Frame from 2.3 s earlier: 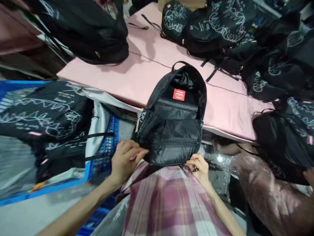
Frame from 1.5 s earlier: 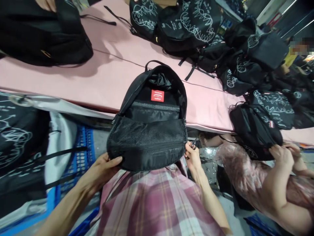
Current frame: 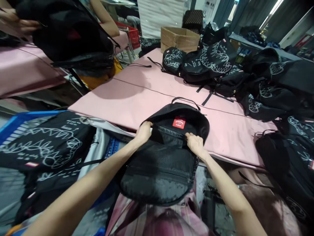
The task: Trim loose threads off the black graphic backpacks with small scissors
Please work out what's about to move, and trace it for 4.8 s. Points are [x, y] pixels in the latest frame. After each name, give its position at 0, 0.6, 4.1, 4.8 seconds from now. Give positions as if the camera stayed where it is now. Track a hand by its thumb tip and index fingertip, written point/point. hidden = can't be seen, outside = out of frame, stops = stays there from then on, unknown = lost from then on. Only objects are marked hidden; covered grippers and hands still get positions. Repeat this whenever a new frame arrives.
black backpack with white scribble graphic: [164, 154] [165, 150] [189, 133] [180, 152]
right hand: [188, 137]/[186, 135] [193, 141]/[189, 138] [207, 153]/[199, 154] [172, 182]/[165, 182]

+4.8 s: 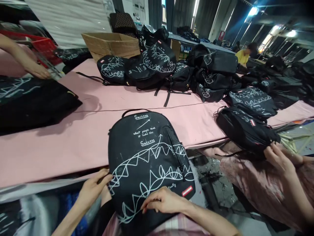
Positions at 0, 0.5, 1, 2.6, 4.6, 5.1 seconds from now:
black backpack with white scribble graphic: [149, 167] [145, 177] [138, 189] [136, 176] hidden [128, 172]
small thread scissors: hidden [163, 153] [149, 171] hidden hidden hidden
right hand: [148, 205]/[140, 210] [153, 153]/[143, 152] [145, 183]/[147, 178] [157, 212]/[153, 212] unknown

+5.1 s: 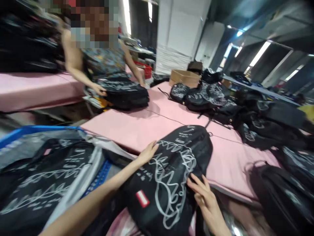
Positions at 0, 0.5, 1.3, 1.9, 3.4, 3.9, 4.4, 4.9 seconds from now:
black backpack with white scribble graphic: [169, 176] [173, 184] [171, 197] [179, 191] [181, 187] stops
small thread scissors: hidden [190, 226] [187, 194] [195, 205] [185, 214] [187, 211] stops
left hand: [155, 148]/[155, 146] [148, 140]/[146, 133] [178, 180]/[200, 161] [185, 223]/outside [189, 216]/[189, 230] [187, 217]/[189, 232] [186, 214]/[190, 230] [189, 216]/[190, 229]
right hand: [193, 202]/[185, 189] [178, 218]/[165, 211] [181, 200]/[179, 194] [187, 204]/[187, 205] [192, 220]/[186, 205] [192, 216]/[190, 211] [191, 216]/[189, 212] [194, 214]/[190, 207]

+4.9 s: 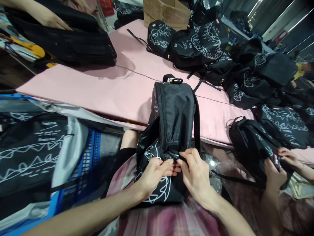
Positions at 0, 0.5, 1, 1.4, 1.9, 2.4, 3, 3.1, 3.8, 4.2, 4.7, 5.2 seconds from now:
small thread scissors: [178, 157] [177, 157] [183, 151] [177, 158] [177, 157] [175, 156] [171, 154] [168, 154] [178, 152] [175, 151] [174, 152] [210, 136]
left hand: [179, 160]/[180, 167] [178, 160]/[180, 167] [177, 159]/[179, 166] [178, 161]/[180, 167] [177, 160]/[178, 168] [177, 160]/[179, 168] [177, 160]/[179, 168] [177, 160]/[179, 168] [177, 160]/[179, 167] [177, 159]/[178, 168] [178, 158]/[178, 168] [173, 144]/[170, 142]
right hand: [183, 159]/[179, 154] [182, 159]/[180, 158] [186, 155]/[183, 152] [179, 157]/[178, 155] [180, 157]/[179, 155] [184, 154]/[181, 157] [174, 153]/[168, 155] [173, 154]/[168, 154] [182, 155]/[181, 153] [180, 152]/[178, 151] [179, 152]/[178, 153] [210, 138]/[206, 135]

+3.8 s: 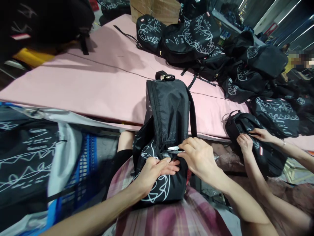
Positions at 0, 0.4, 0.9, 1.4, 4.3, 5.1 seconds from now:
black backpack with white scribble graphic: [164, 141] [164, 140] [164, 140] [165, 141] [194, 91] [206, 100]
small thread scissors: [175, 149] [172, 149] [171, 150] [206, 132] [248, 133] [271, 89]
left hand: [175, 157]/[177, 164] [174, 157]/[176, 165] [175, 155]/[177, 165] [170, 142]/[167, 140] [171, 93]/[161, 111] [231, 61]/[234, 57]
right hand: [179, 152]/[178, 150] [177, 149]/[176, 148] [176, 149]/[175, 150] [207, 133]/[203, 131] [243, 124]/[231, 122] [263, 80]/[260, 74]

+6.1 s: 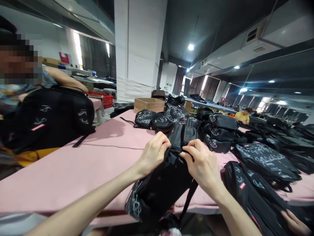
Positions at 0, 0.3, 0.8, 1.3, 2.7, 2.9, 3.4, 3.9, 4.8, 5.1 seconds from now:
black backpack with white scribble graphic: [164, 174] [164, 172] [172, 174] [178, 175] [162, 155] [156, 157] [151, 160] [151, 163] [158, 163] [159, 164]
small thread scissors: [181, 151] [178, 150] [211, 152] [208, 162] [194, 147] [183, 144] [187, 140] [179, 131] [168, 120] [172, 120]
left hand: [167, 142]/[166, 150] [169, 142]/[168, 150] [169, 158]/[167, 146] [175, 161]/[172, 159] [175, 159]/[173, 146] [173, 161]/[172, 148] [175, 158]/[170, 142] [175, 169]/[166, 163] [155, 132]/[156, 129] [161, 135]/[153, 133]
right hand: [183, 151]/[182, 150] [182, 150]/[181, 151] [199, 150]/[202, 144] [205, 161]/[202, 158] [192, 146]/[189, 144] [190, 147]/[186, 136] [178, 129]/[175, 135] [158, 123]/[166, 130] [162, 122]/[171, 129] [164, 122]/[173, 129]

